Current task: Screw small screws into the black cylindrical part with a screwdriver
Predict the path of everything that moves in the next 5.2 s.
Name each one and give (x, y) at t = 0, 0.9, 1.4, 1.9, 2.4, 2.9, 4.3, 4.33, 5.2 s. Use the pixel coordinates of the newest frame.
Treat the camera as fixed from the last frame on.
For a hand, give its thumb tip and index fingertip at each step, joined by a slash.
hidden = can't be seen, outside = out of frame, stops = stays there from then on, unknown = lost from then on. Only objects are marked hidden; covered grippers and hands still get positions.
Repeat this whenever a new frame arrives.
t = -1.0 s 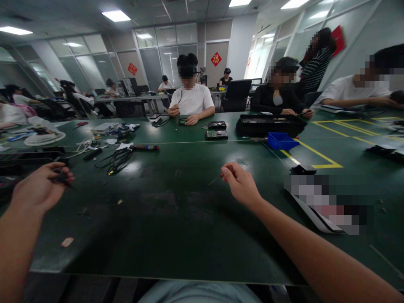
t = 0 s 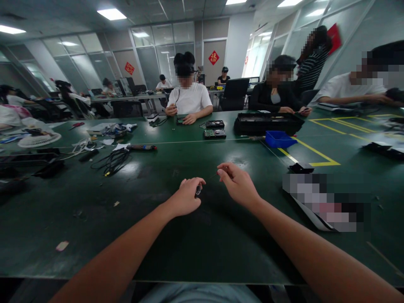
left hand: (198, 196)/(206, 185) (200, 187)/(203, 175) (201, 188)/(203, 177) (201, 188)/(203, 177) (201, 187)/(203, 176) (204, 188)/(206, 179) stops
right hand: (219, 171)/(217, 170) (221, 169)/(219, 170) (216, 174)/(219, 177) (219, 172)/(215, 176) (221, 170)/(218, 169) (227, 162)/(224, 170) (221, 173)/(216, 172) (221, 172)/(216, 173) (225, 164)/(224, 171)

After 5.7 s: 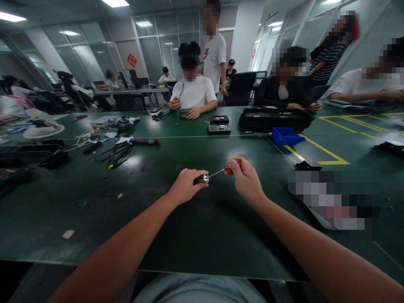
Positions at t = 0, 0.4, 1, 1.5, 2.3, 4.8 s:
black cylindrical part with silver rim: (203, 178) (203, 181) (198, 172) (209, 180) (171, 167) hidden
left hand: (207, 185)/(209, 173) (208, 187)/(209, 176) (204, 177)/(204, 168) (216, 184)/(213, 179) (176, 159)/(178, 159) unknown
right hand: (231, 160)/(228, 165) (226, 165)/(224, 168) (229, 163)/(227, 166) (231, 162)/(229, 164) (230, 162)/(228, 164) (222, 166)/(222, 168)

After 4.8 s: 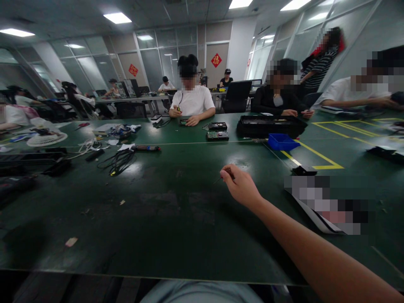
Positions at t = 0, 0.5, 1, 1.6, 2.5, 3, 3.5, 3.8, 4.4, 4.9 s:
black cylindrical part with silver rim: hidden hidden hidden (171, 167) (201, 183) stops
right hand: (222, 172)/(221, 174) (220, 172)/(220, 175) (218, 174)/(218, 177) (216, 178)/(218, 180) (230, 169)/(227, 170) (228, 170)/(225, 171) (225, 170)/(227, 175) (227, 174)/(223, 175) (226, 172)/(221, 171) (229, 166)/(227, 171)

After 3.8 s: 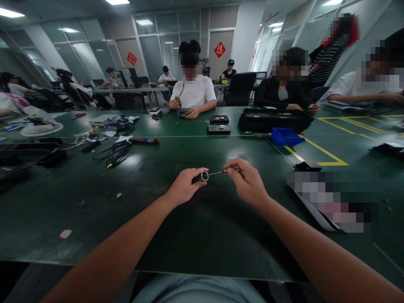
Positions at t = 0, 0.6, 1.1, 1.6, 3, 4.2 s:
black cylindrical part with silver rim: (201, 176) (200, 177) (200, 176) (201, 177) (201, 179) (192, 166)
left hand: (205, 183)/(209, 170) (205, 183)/(209, 172) (204, 181)/(209, 170) (205, 182)/(209, 171) (203, 184)/(208, 173) (199, 169)/(198, 162)
right hand: (228, 168)/(223, 169) (226, 166)/(221, 165) (229, 159)/(227, 166) (230, 160)/(227, 165) (224, 169)/(223, 170) (226, 165)/(225, 167)

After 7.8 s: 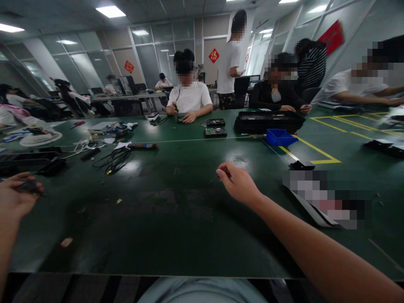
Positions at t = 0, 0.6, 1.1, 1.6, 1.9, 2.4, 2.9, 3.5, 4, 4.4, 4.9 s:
black cylindrical part with silver rim: hidden (160, 169) (201, 185) (199, 184) stops
right hand: (218, 171)/(218, 173) (216, 173)/(218, 172) (215, 174)/(218, 176) (215, 176)/(216, 178) (225, 166)/(222, 167) (220, 170)/(218, 170) (216, 173)/(222, 180) (218, 175)/(215, 174) (220, 176)/(216, 177) (220, 170)/(215, 175) (220, 171)/(214, 174)

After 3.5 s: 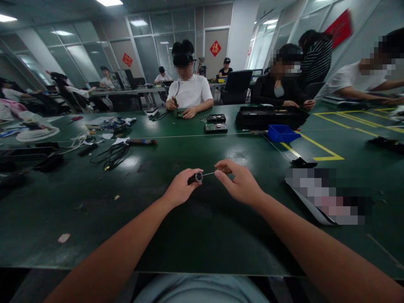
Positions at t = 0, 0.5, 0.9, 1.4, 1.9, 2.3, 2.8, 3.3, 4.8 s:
right hand: (217, 172)/(214, 170) (220, 172)/(215, 173) (220, 167)/(215, 171) (219, 168)/(214, 171) (220, 168)/(214, 166) (223, 159)/(220, 164) (225, 157)/(223, 163) (219, 162)/(222, 170) (217, 165)/(221, 171)

